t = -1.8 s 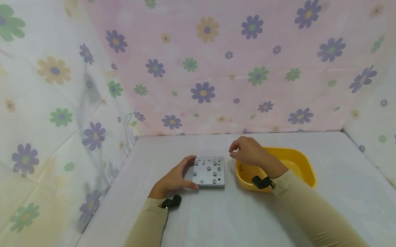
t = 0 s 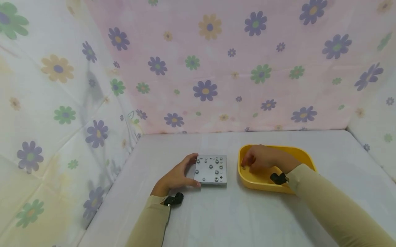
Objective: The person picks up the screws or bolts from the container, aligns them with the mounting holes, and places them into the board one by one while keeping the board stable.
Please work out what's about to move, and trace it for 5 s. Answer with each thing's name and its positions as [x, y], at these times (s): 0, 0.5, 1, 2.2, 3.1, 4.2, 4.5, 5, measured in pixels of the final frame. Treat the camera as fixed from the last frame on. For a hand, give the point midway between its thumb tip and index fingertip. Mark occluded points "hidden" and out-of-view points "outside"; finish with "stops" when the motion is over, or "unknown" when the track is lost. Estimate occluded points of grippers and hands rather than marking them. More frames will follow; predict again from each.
small silver screw: [244, 167] [246, 168] [245, 167] [238, 159] [224, 155] [211, 156] stops
right hand: [242, 169] [242, 169] [242, 167] [234, 157] [220, 154] [207, 154] stops

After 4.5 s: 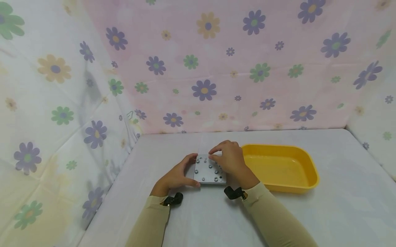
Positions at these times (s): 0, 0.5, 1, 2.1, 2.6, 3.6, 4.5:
right hand: [205, 155] [206, 155] [206, 154] [206, 158] [207, 156] [207, 158] [269, 145]

